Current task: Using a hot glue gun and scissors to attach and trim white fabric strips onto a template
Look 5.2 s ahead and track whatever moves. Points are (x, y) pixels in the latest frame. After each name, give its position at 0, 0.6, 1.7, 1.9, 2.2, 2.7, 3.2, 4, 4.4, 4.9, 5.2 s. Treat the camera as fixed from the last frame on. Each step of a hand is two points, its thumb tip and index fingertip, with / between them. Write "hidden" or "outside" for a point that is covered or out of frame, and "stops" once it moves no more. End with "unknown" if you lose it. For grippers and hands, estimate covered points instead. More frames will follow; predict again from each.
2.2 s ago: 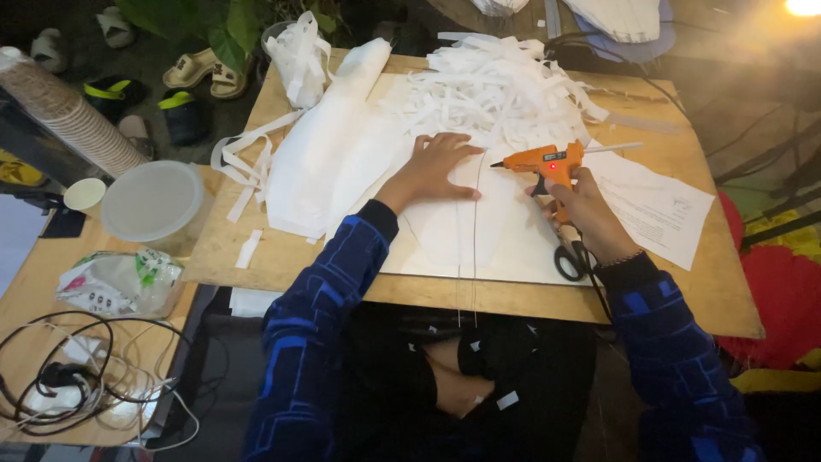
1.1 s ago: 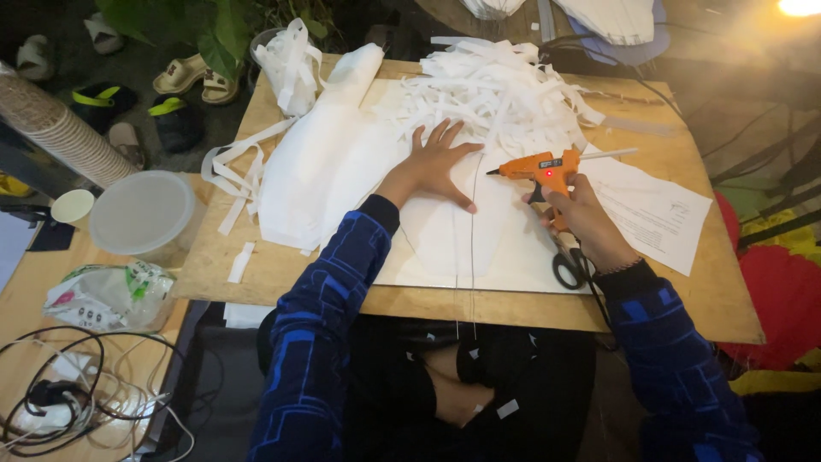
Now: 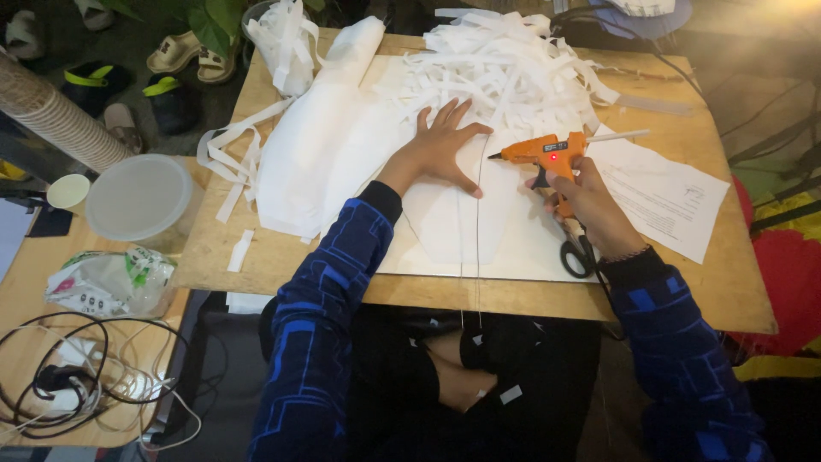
orange hot glue gun: (549, 153) (549, 152) (544, 143) (545, 144) (542, 143) (540, 147) (536, 151) (537, 159) (538, 164) (538, 170) (539, 175)
right hand: (548, 174)/(556, 162) (547, 171)/(557, 160) (541, 164)/(555, 153) (541, 164)/(554, 154) (539, 165)/(554, 152) (537, 171)/(551, 156) (536, 176)/(551, 161) (538, 185)/(553, 169) (539, 190)/(556, 175) (538, 198)/(554, 182) (539, 202)/(555, 187)

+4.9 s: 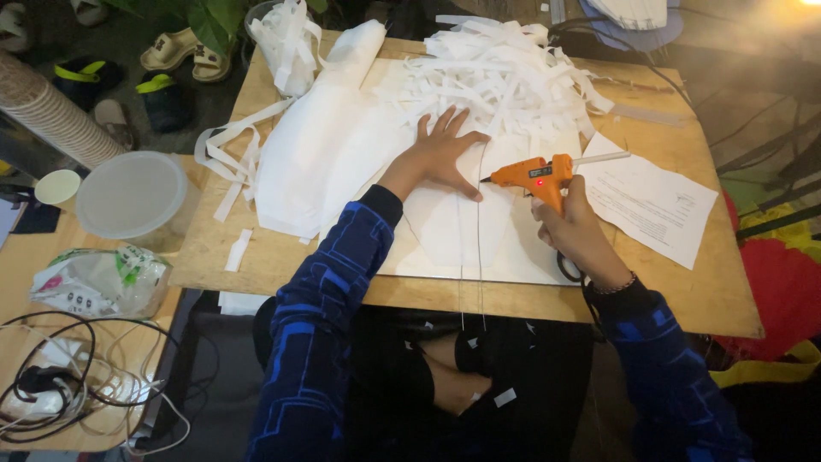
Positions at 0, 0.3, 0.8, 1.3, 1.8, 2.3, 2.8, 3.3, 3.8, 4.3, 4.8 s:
orange hot glue gun: (538, 175) (538, 180) (543, 187) (645, 174) (677, 203) (651, 207) (643, 214) (651, 221) stops
white fabric strip: hidden hidden hidden hidden hidden hidden hidden hidden (495, 121) (507, 97) (524, 93)
left hand: (483, 205)/(488, 140) (483, 205)/(489, 139) (484, 206)/(498, 140) (472, 225)/(487, 148) (463, 278)/(474, 194) (464, 289)/(468, 208) (474, 280)/(469, 207) (483, 274)/(476, 215) (478, 263)/(475, 215) stops
right hand: (537, 202)/(552, 188) (538, 206)/(553, 192) (543, 213)/(557, 196) (641, 185)/(621, 189) (672, 216)/(660, 222) (636, 211)/(633, 238) (646, 226)/(685, 224) (516, 118)/(518, 123) (499, 94)/(503, 97) (513, 62)/(529, 64) (555, 51)/(558, 52)

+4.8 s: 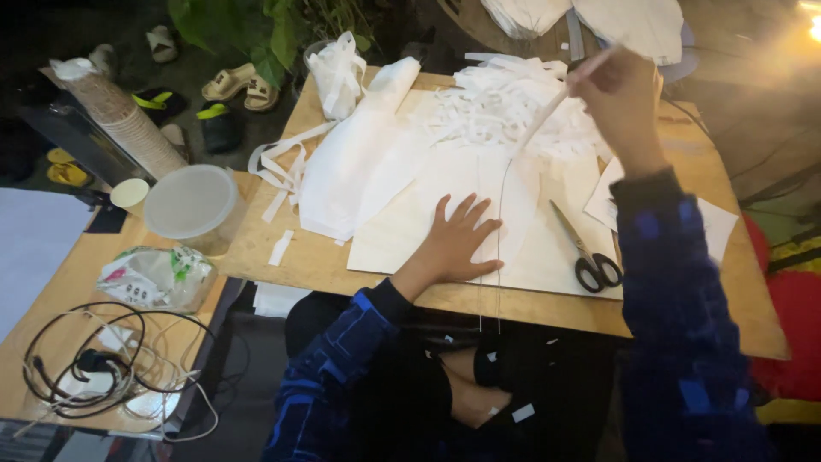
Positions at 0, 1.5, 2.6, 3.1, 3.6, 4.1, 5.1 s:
white fabric strip: (545, 113) (498, 210) (493, 227) (495, 228) (500, 227) (503, 229) (507, 228)
left hand: (500, 265)/(499, 223) (504, 171)/(514, 169) (511, 184)/(513, 172) stops
right hand: (573, 78)/(575, 78) (484, 245)/(490, 244) (504, 279)/(488, 268) (495, 275)/(486, 268) (506, 278)/(492, 270) (504, 281)/(491, 271) (504, 283)/(498, 278)

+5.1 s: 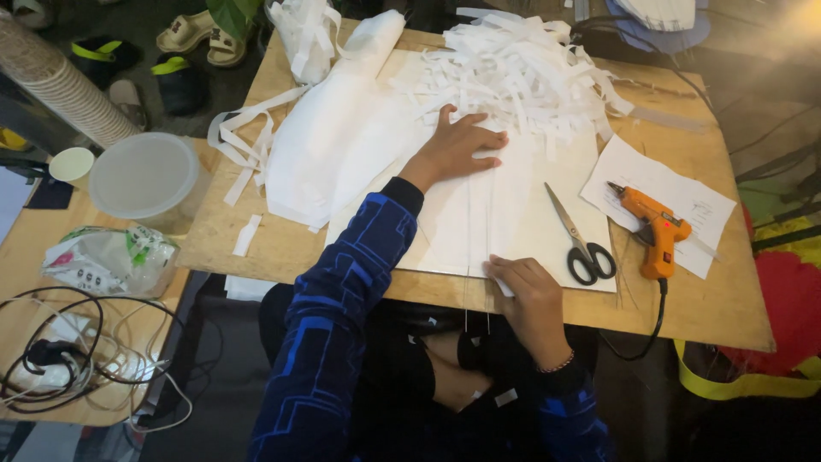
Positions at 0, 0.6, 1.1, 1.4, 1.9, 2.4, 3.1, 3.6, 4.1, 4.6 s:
white fabric strip: (495, 213) (492, 215) (492, 223) (491, 225) (490, 227) (486, 227) (486, 223) (485, 225) (486, 237) (486, 241)
white petal-shaped template with wires: (477, 203) (477, 203) (477, 203) (477, 203) (477, 203) (477, 203) (477, 203) (481, 208) (482, 220) (482, 221)
left hand: (503, 164)/(503, 149) (504, 165)/(504, 148) (503, 168)/(505, 148) (500, 180)/(504, 146) (498, 186)/(510, 145) (492, 143)/(508, 143) (488, 159)/(506, 143) (485, 170)/(504, 152) (493, 200)/(497, 173) (503, 190)/(512, 169)
right hand: (490, 276)/(484, 271) (491, 276)/(478, 270) (492, 279)/(476, 271) (495, 284)/(476, 272) (526, 169)/(501, 159) (518, 193)/(491, 171) (515, 230)/(494, 204) (502, 265)/(495, 239) (508, 277)/(496, 249) (511, 274)/(502, 254)

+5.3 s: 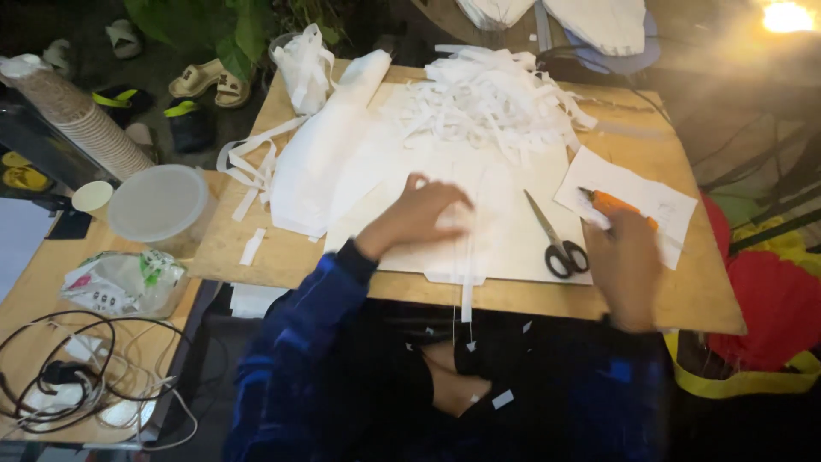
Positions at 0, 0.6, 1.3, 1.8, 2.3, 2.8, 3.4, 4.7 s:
orange hot glue gun: (621, 210) (629, 216) (652, 203) (657, 208) (648, 212) (586, 209) (552, 216) (527, 209)
white fabric strip: (468, 254) (467, 272) (481, 260) (483, 179) (480, 166) stops
left hand: (464, 234)/(470, 204) (470, 255)/(467, 257) (480, 252)/(474, 252) (490, 143)/(488, 149) (470, 235)/(474, 214) (477, 244)/(472, 205) (479, 253)/(472, 205) (486, 257)/(475, 202)
right hand: (589, 223)/(603, 218) (633, 235)/(646, 249) (659, 234)/(656, 247) (655, 244)/(667, 249) (641, 255)/(640, 238) (578, 246)/(597, 231) (545, 246)/(565, 225) (526, 241)/(543, 220)

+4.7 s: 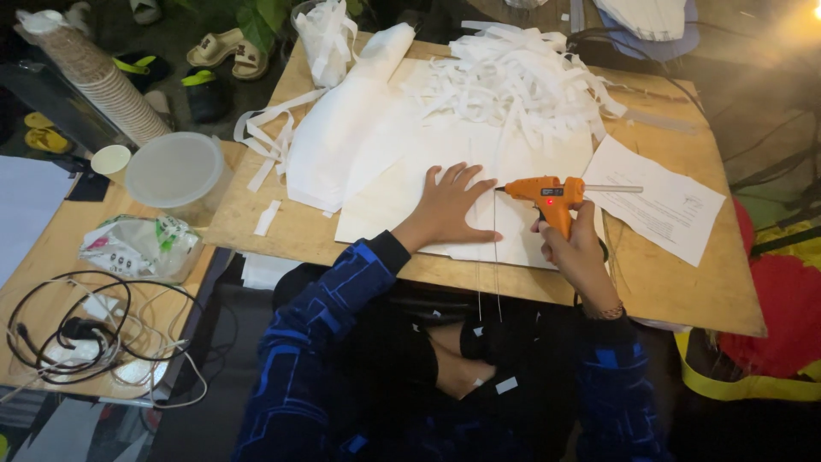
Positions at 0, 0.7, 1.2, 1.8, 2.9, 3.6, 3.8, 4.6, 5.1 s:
orange hot glue gun: (549, 194) (549, 195) (546, 197) (547, 205) (549, 220) (550, 228) (551, 230) (554, 239) (557, 245)
left hand: (502, 241)/(494, 183) (502, 240)/(494, 184) (501, 241)/(493, 184) (500, 240)/(493, 184) (501, 241)/(493, 184) (501, 250)/(494, 184) (501, 249)/(495, 184) (500, 252)/(495, 185) (502, 259)/(495, 185)
right hand: (545, 226)/(564, 205) (545, 225)/(562, 208) (543, 231)/(563, 213) (544, 236)/(564, 220) (546, 247)/(565, 232) (548, 255)/(566, 239) (549, 259)/(567, 242) (550, 268)/(568, 250) (553, 276)/(571, 261)

